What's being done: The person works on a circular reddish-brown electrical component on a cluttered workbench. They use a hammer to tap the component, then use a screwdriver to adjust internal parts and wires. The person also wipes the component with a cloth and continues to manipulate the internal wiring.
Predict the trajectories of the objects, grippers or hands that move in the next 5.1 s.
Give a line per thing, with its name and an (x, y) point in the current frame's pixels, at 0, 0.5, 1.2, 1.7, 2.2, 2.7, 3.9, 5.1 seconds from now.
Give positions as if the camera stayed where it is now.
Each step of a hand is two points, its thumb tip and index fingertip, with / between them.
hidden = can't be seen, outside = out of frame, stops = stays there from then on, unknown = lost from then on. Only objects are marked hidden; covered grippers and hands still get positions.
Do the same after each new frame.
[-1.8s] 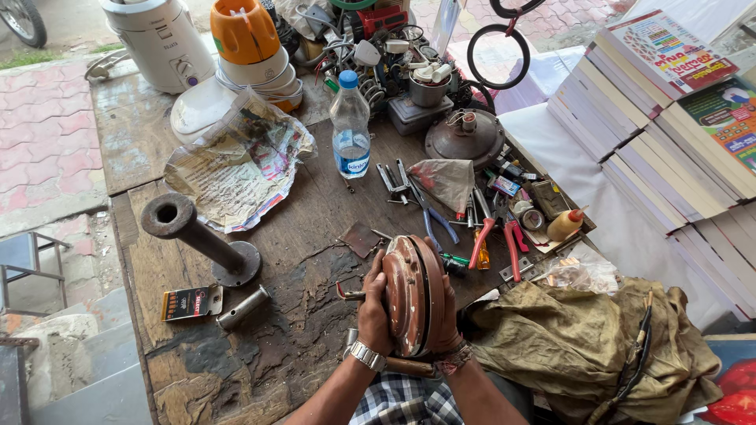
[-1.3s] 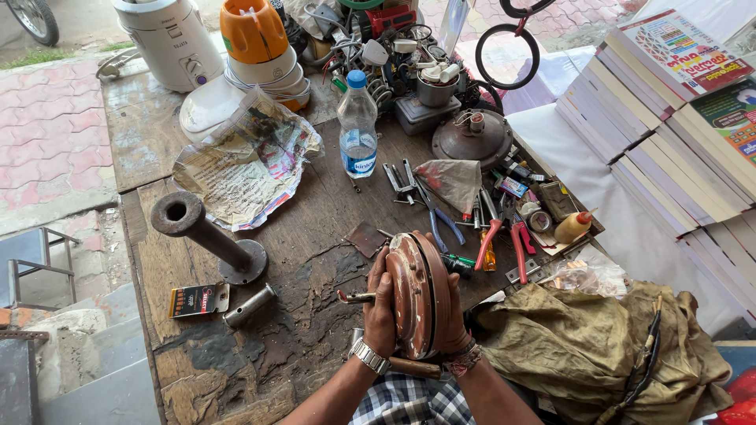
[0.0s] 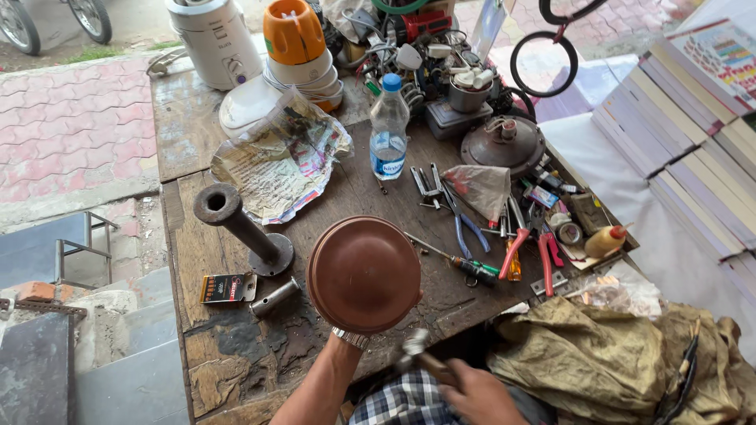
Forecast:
reddish-brown round fan motor: (364, 274) (386, 277) (387, 278) (387, 279) (383, 278) (382, 281) (431, 305) (362, 274)
wooden-handled hammer: (432, 364) (455, 330) (483, 344) (464, 328) (462, 324) (422, 302) hidden (405, 330)
left hand: (365, 262)/(397, 254) (386, 268)/(419, 264) (389, 267)/(420, 265) (387, 265)/(419, 264) (385, 265)/(417, 264) (380, 266)/(411, 266) (401, 284)/(405, 251) (360, 265)/(381, 248)
right hand: (439, 387)/(447, 365) (462, 365)/(470, 339) (455, 358)/(468, 326) (457, 363)/(468, 326) (453, 362)/(467, 325) (426, 339)/(433, 316) (460, 282)/(432, 262) (432, 347)/(429, 336)

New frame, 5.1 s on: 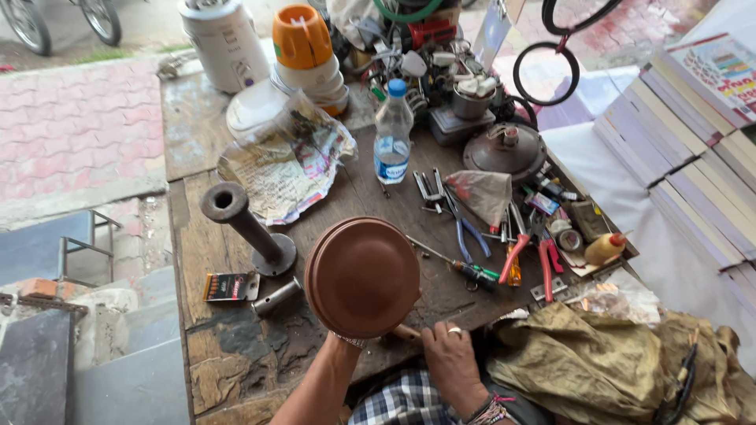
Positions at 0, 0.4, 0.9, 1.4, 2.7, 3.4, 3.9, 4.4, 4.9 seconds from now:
reddish-brown round fan motor: (363, 277) (354, 275) (380, 277) (381, 277) (381, 287) (374, 279) (358, 294) (362, 273) (311, 334)
wooden-handled hammer: (405, 334) (451, 314) (432, 313) (467, 326) (440, 299) (417, 305) (425, 315) (383, 327) (366, 320)
left hand: (361, 269)/(383, 252) (363, 267)/(388, 249) (394, 275)/(420, 261) (392, 270)/(417, 257) (394, 281)/(416, 266) (387, 281)/(410, 266) (372, 286)/(393, 272) (339, 250)/(345, 226) (286, 314)/(304, 284)
right hand: (431, 352)/(429, 341) (463, 351)/(468, 337) (437, 357)/(442, 333) (451, 352)/(463, 329) (439, 332)/(448, 312) (422, 343)/(434, 329) (423, 350)/(438, 332) (383, 366)/(388, 329) (363, 260)/(359, 245)

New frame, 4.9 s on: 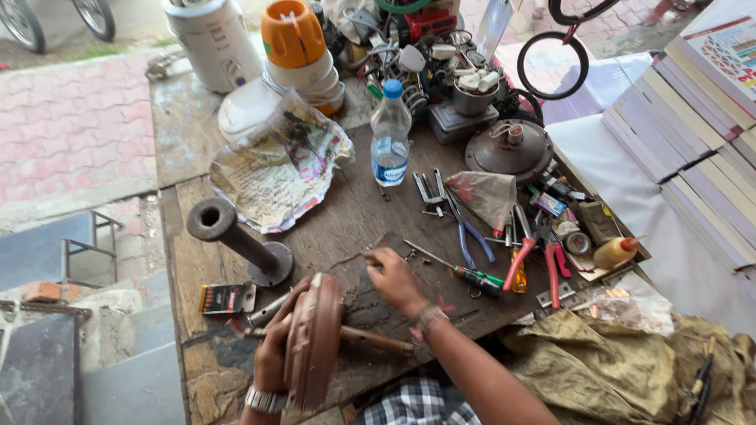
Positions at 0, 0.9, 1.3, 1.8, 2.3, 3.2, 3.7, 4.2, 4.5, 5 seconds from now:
reddish-brown round fan motor: (312, 340) (295, 356) (377, 291) (387, 287) (381, 273) (397, 294) (392, 312) stops
wooden-handled hammer: (364, 339) (364, 339) (364, 339) (364, 339) (384, 361) (346, 379) stops
crumpled newspaper sheet: (281, 163) (337, 235) (391, 254) (385, 263) (380, 263) (380, 263) (376, 262) (359, 272) stops
left hand: (285, 322)/(303, 288) (270, 341)/(289, 306) (367, 274)/(365, 242) (385, 265)/(383, 241) (382, 250)/(380, 230) (399, 282)/(394, 249) (394, 296)/(387, 263) stops
right hand: (363, 262)/(359, 247) (374, 294)/(377, 269) (401, 375)/(402, 341) (422, 305)/(433, 296) (403, 369)/(400, 356) (444, 337)/(444, 324) (450, 292)/(459, 267) (429, 312)/(432, 306) (428, 273)/(429, 262) (411, 261)/(400, 233)

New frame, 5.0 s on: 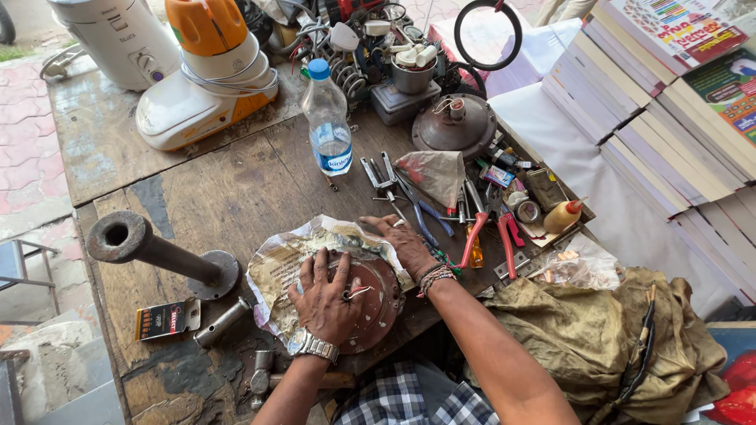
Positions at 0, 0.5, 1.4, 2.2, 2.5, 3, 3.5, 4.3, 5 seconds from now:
crumpled newspaper sheet: (324, 266) (326, 265) (335, 258) stops
left hand: (357, 284)/(344, 252) (357, 286)/(344, 253) (363, 279)/(349, 239) (361, 273)/(353, 245) (361, 274)/(353, 248) (359, 269)/(348, 243) (359, 269)/(349, 245) (368, 272)/(356, 244) (374, 275)/(362, 245)
right hand: (372, 249)/(358, 222) (393, 268)/(381, 250) (376, 304)/(369, 279) (424, 277)/(440, 260) (414, 327)/(410, 313) (403, 296)/(396, 283) (441, 285)/(438, 278) (443, 270)/(442, 266) (407, 289)/(414, 288)

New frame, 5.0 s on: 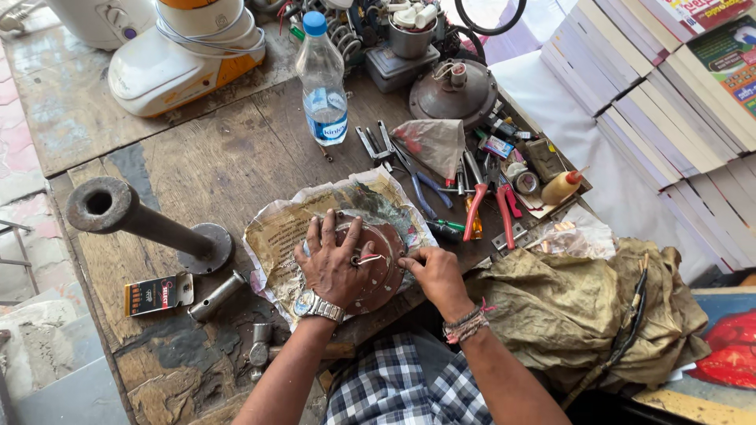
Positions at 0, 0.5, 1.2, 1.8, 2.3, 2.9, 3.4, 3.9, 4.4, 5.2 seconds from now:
reddish-brown round fan motor: (364, 266) (358, 261) (355, 267) (356, 266) (357, 264) (357, 266) (355, 267) (348, 270) stops
long black-handled screwdriver: (442, 233) (442, 233) (442, 233) (442, 233) (442, 233) (442, 233) (442, 233) (442, 233) (442, 233) (478, 231)
left hand: (369, 248)/(356, 218) (339, 263)/(312, 215) (307, 256)/(302, 237) (306, 253)/(302, 235) (306, 252)/(304, 234) (307, 254)/(304, 236) (303, 252)/(303, 236) (304, 245)/(306, 225) stops
right hand: (401, 262)/(408, 260) (411, 260)/(408, 257) (405, 263)/(401, 264) (415, 269)/(407, 260) (411, 262)/(408, 258) (403, 261)/(405, 263) (402, 261)/(401, 259) (411, 247)/(414, 245) (454, 247)/(453, 225) (473, 242)/(481, 211)

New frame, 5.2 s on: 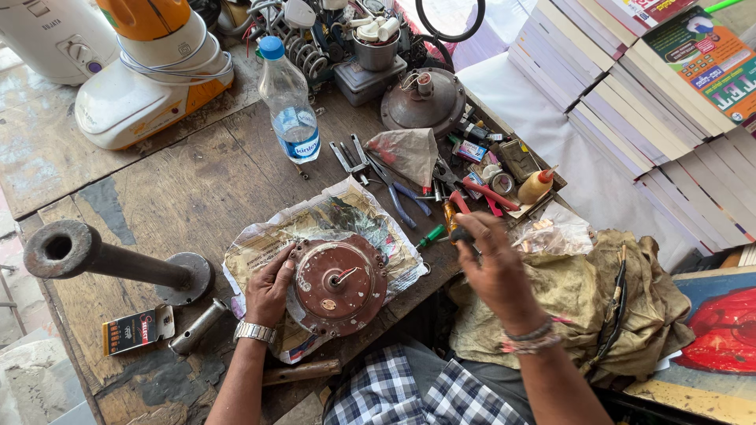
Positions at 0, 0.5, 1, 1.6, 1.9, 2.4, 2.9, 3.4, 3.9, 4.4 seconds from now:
long black-handled screwdriver: (455, 237) (450, 259) (446, 274) (439, 273) (436, 270) (412, 257) (409, 257) (397, 260) (403, 252) (401, 253)
right hand: (455, 247)/(459, 216) (444, 268)/(492, 224) (438, 279)/(499, 258) (432, 279)/(480, 267) (431, 276)/(475, 259) (404, 267)/(427, 233) (391, 275)/(418, 244) (392, 283)/(391, 257) (395, 269)/(394, 220) (405, 268)/(404, 239)

